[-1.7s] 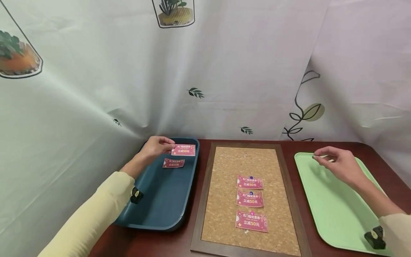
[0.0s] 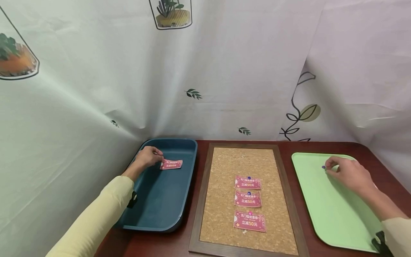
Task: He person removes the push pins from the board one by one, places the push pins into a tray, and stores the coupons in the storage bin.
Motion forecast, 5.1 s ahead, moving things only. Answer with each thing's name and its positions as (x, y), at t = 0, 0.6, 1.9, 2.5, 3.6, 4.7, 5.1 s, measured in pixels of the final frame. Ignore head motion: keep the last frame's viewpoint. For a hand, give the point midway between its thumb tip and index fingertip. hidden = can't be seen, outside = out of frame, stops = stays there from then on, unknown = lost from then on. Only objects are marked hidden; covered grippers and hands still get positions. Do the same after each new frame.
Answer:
left hand: (157, 158) (156, 152) (186, 131) (212, 144) (236, 173) (239, 182) (238, 182)
right hand: (328, 172) (328, 169) (303, 145) (274, 154) (247, 177) stops

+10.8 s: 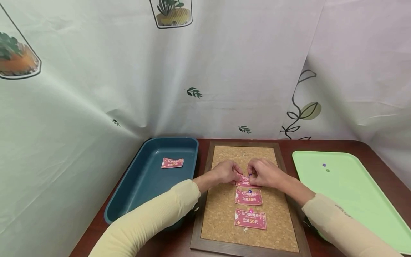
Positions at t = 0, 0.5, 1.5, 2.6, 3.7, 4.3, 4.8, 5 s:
pink coupon: (247, 181) (247, 181) (216, 146) (171, 162) stops
blue push pin: hidden (250, 174) (292, 162) (333, 178) stops
left hand: (239, 180) (239, 180) (205, 142) (158, 159) (159, 162) (162, 141) (206, 146) (221, 155)
right hand: (250, 178) (250, 177) (292, 165) (335, 179) (336, 179) (337, 174) (299, 160) (278, 166)

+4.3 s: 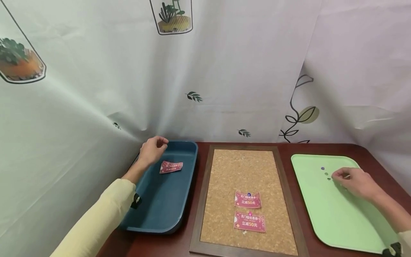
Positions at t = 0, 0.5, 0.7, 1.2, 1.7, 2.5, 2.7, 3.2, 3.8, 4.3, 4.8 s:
left hand: (162, 144) (206, 149) (220, 158) (238, 184) (239, 197) stops
right hand: (335, 177) (297, 163) (276, 169) (251, 191) (246, 196) stops

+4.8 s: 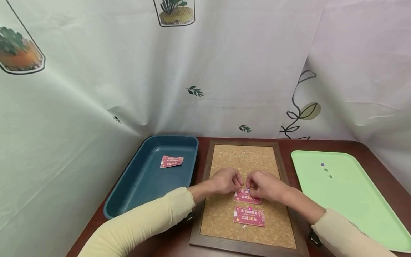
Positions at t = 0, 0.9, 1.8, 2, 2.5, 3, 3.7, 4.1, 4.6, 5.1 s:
pink coupon: (247, 196) (247, 196) (247, 196) (247, 196) (247, 196) (247, 196) (247, 196) (247, 196) (247, 197) (220, 159)
blue push pin: (249, 189) (249, 189) (249, 189) (249, 189) (249, 189) (249, 189) (249, 189) (248, 188) (249, 185) (279, 163)
left hand: (239, 191) (238, 191) (239, 190) (239, 191) (239, 190) (239, 190) (239, 190) (239, 191) (238, 190) (213, 151)
right hand: (249, 192) (249, 192) (246, 192) (246, 191) (247, 190) (247, 192) (248, 192) (247, 193) (249, 189) (280, 167)

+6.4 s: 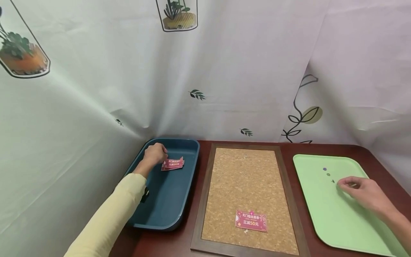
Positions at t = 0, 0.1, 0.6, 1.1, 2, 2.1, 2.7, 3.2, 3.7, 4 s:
left hand: (161, 155) (160, 153) (166, 142) (193, 147) (233, 191) (234, 193) (240, 207) (239, 214) stops
right hand: (341, 186) (340, 186) (339, 188) (341, 188) (290, 183) (284, 185) (257, 202) (251, 215) stops

